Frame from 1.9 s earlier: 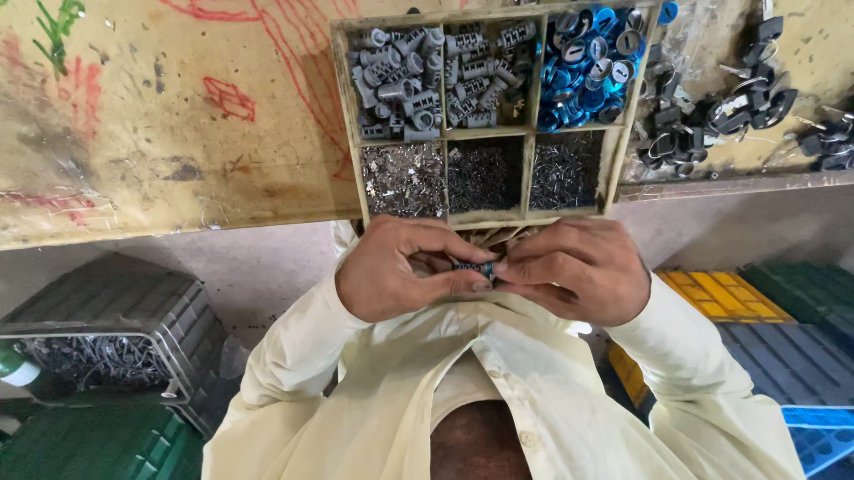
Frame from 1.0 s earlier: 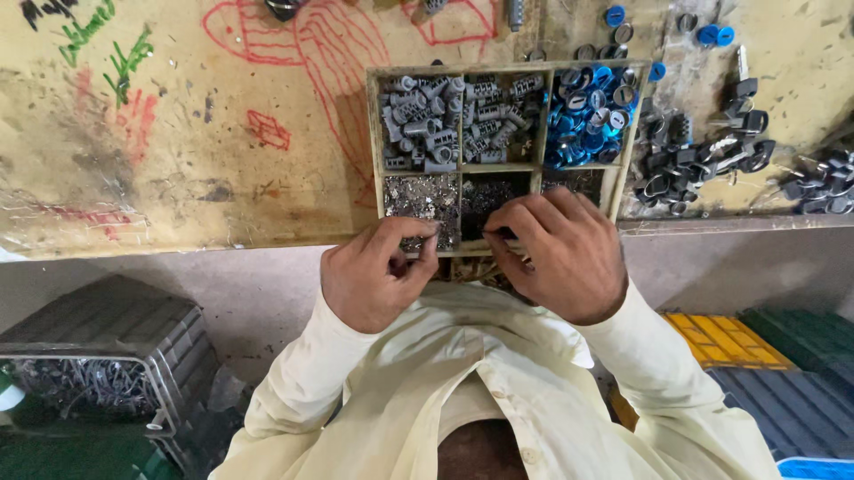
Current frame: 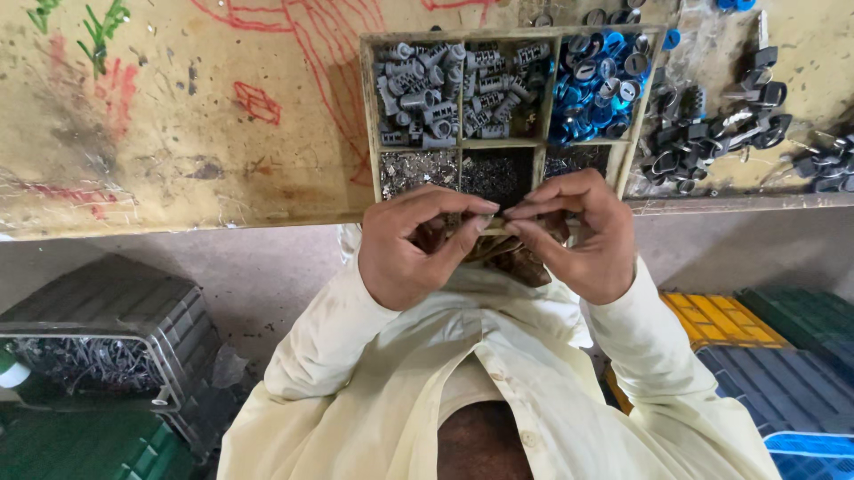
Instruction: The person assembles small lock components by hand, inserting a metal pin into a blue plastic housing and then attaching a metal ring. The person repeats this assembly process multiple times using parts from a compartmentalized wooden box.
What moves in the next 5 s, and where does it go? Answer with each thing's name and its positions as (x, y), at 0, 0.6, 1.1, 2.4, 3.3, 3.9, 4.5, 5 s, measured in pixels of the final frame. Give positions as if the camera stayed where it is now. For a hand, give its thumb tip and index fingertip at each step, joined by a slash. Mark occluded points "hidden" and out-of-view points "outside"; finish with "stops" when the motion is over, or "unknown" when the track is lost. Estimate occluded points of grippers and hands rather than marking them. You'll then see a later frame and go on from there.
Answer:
grey slotted lock cylinder: hidden hidden hidden hidden hidden (503, 239) (513, 219) (483, 229)
small metal shutter plate: (492, 215) (504, 233) (497, 237) (517, 223) (453, 229) (487, 236) hidden hidden
left hand: (477, 225)/(485, 207) (491, 239)/(498, 220) (486, 243)/(495, 238) (499, 228)/(517, 222) (442, 239)/(441, 227) (478, 251)/(468, 237) (494, 238)/(489, 215) (478, 256)/(485, 229)
right hand: (519, 227)/(543, 199) (520, 240)/(542, 218) (559, 201)/(564, 192) (526, 233)/(543, 228) (483, 69)/(483, 59) (512, 241)/(517, 224) (514, 229)/(523, 210) (591, 151)/(592, 153)

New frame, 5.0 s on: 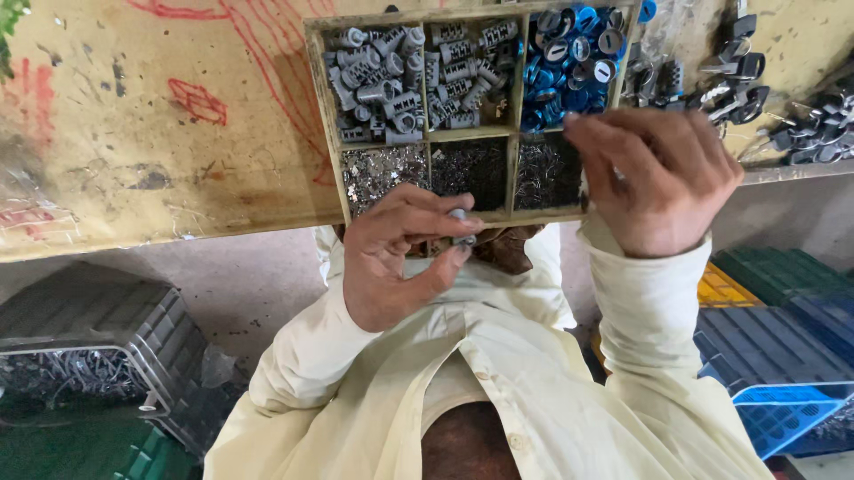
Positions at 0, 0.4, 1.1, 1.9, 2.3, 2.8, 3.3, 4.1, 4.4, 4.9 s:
grey lock cylinder with blue cap: (670, 80) (670, 80) (670, 80) (670, 80) (670, 80) (545, 132) (474, 195) hidden hidden hidden
black-headed keys on a ring: (679, 108) (679, 108) (679, 108) (679, 108) (691, 112) (552, 191) (509, 226) hidden hidden hidden
grey slotted lock cylinder: (462, 229) (497, 243) (493, 217) (501, 261) (498, 251) (508, 238) (468, 242) hidden hidden hidden
blue lock cap: hidden (522, 226) (506, 217) (517, 267) (512, 254) (523, 240) (483, 241) hidden hidden hidden
left hand: (458, 257)/(464, 230) (486, 256)/(506, 226) (485, 232)/(495, 198) (504, 283)/(516, 248) (501, 267)/(511, 238) (505, 253)/(521, 232) (466, 258)/(480, 240) (399, 217)/(386, 205) (390, 229)/(379, 216) (399, 221)/(391, 202)
right hand: (573, 137)/(574, 141) (519, 226)/(548, 221) (520, 228)/(522, 212) (682, 164)/(705, 141) (716, 145)/(746, 130) (585, 223)/(602, 213) (531, 247)/(542, 233) (459, 200)/(457, 185) stops

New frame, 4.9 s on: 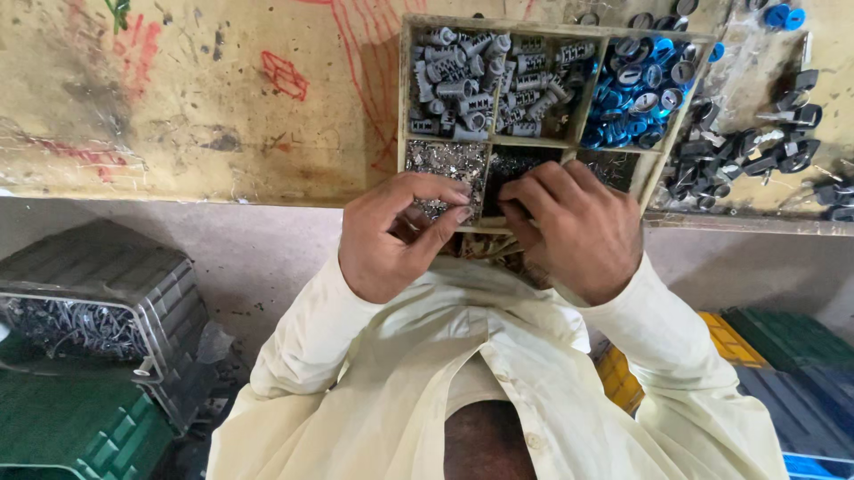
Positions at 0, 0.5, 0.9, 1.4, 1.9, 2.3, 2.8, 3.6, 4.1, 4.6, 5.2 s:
small metal shutter plate: hidden hidden (486, 204) (533, 234) (536, 242) (524, 244) (524, 237) (557, 250) stops
left hand: (458, 216)/(454, 196) (437, 214)/(443, 183) (468, 230)/(469, 197) (518, 238)/(527, 223) (520, 248)/(531, 231) (508, 257)/(510, 234) (512, 250)/(516, 232) (543, 261)/(549, 248) (542, 260)/(548, 247) (537, 258)/(544, 245) (536, 254)/(543, 245)
right hand: (511, 208)/(513, 197) (520, 213)/(526, 198) (528, 215)/(525, 196) (551, 241)/(552, 235) (547, 250)/(546, 242) (530, 253)/(552, 236) (594, 206)/(603, 199) (609, 205)/(612, 202) (610, 208)/(610, 205) (613, 203)/(612, 196) (597, 218)/(609, 211)

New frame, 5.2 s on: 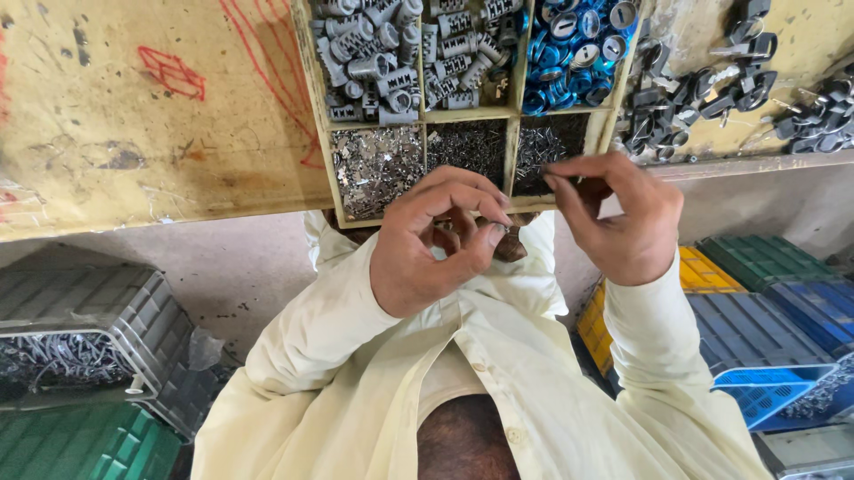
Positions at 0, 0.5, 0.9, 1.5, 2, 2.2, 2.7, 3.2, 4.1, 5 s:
grey slotted lock cylinder: hidden hidden hidden hidden hidden hidden hidden (492, 204) (450, 216) (485, 228)
small metal shutter plate: (506, 225) (499, 196) (485, 186) (498, 210) (548, 196) (561, 213) (433, 225) (448, 219) hidden hidden
left hand: (489, 238)/(495, 226) (480, 201)/(506, 201) (466, 194)/(492, 196) (483, 224)/(490, 213) (539, 221)/(531, 195) (549, 231)/(545, 207) (432, 238)/(426, 219) (432, 232)/(429, 214) (452, 223)/(430, 208) (474, 248)/(493, 209)
right hand: (556, 184)/(567, 176) (513, 200)/(524, 200) (499, 192)/(510, 190) (502, 216)/(521, 207) (553, 196)/(562, 203) (557, 219)/(572, 214) (480, 76)/(471, 67) (518, 217)/(538, 182) (477, 213)/(475, 199) (514, 182)/(538, 190)

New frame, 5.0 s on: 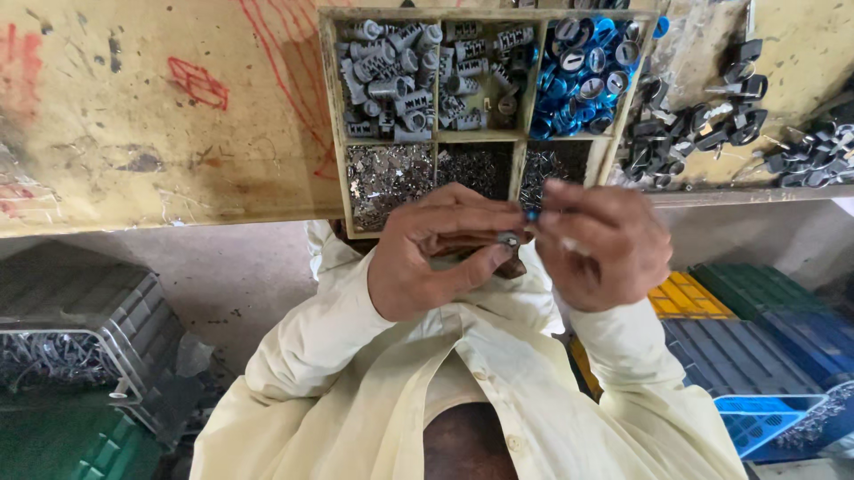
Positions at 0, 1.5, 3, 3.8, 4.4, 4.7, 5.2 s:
grey slotted lock cylinder: (507, 240) (501, 278) (683, 137) (684, 144) stops
blue lock cap: (531, 215) (516, 280) hidden hidden hidden hidden hidden
small metal shutter plate: hidden hidden hidden (478, 211) (490, 223) (490, 235) (488, 245)
left hand: (493, 260)/(511, 223) (501, 305)/(513, 269) (406, 207)/(399, 199) (465, 223)/(468, 204) (472, 232)/(477, 214) (473, 239)/(480, 213) (473, 250)/(481, 233)
right hand: (532, 199)/(556, 207) (541, 259)/(558, 237) (651, 145)/(656, 137) (500, 218)/(525, 206) (508, 232)/(561, 204) (510, 240)/(548, 212) (504, 246)/(529, 214)

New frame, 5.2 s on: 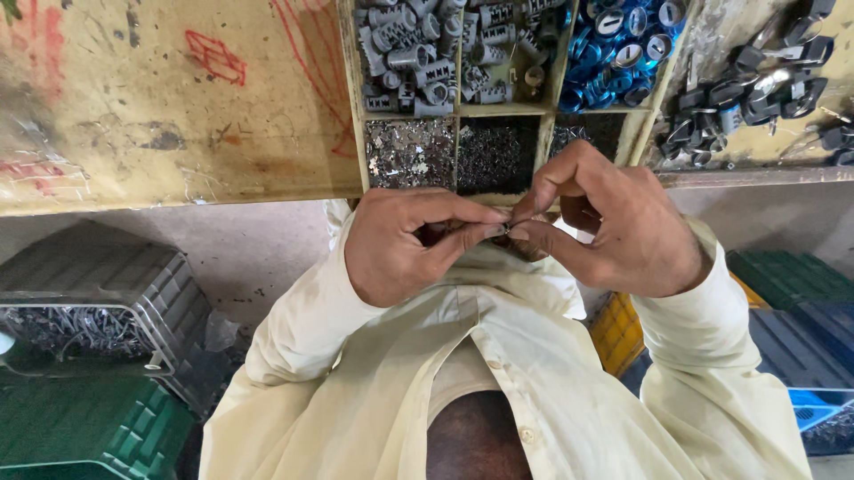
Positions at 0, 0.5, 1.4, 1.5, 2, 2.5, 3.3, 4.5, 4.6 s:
small metal shutter plate: (506, 227) (504, 218) (506, 225) (506, 223) (503, 217) (509, 223) (537, 206) (436, 200) (448, 205)
left hand: (489, 232)/(499, 214) (487, 230)/(494, 207) (482, 235)/(496, 218) (482, 234)/(495, 215) (494, 238)/(490, 208) (498, 237)/(499, 217) (521, 213)/(529, 200) (424, 210)/(425, 191) (435, 218)/(434, 199)
right hand: (523, 228)/(551, 193) (521, 229)/(551, 202) (523, 233)/(556, 197) (524, 234)/(557, 201) (530, 199)/(565, 186) (588, 171)/(590, 163) (543, 222)/(562, 217) (491, 111)/(482, 83) (502, 76)/(491, 52)

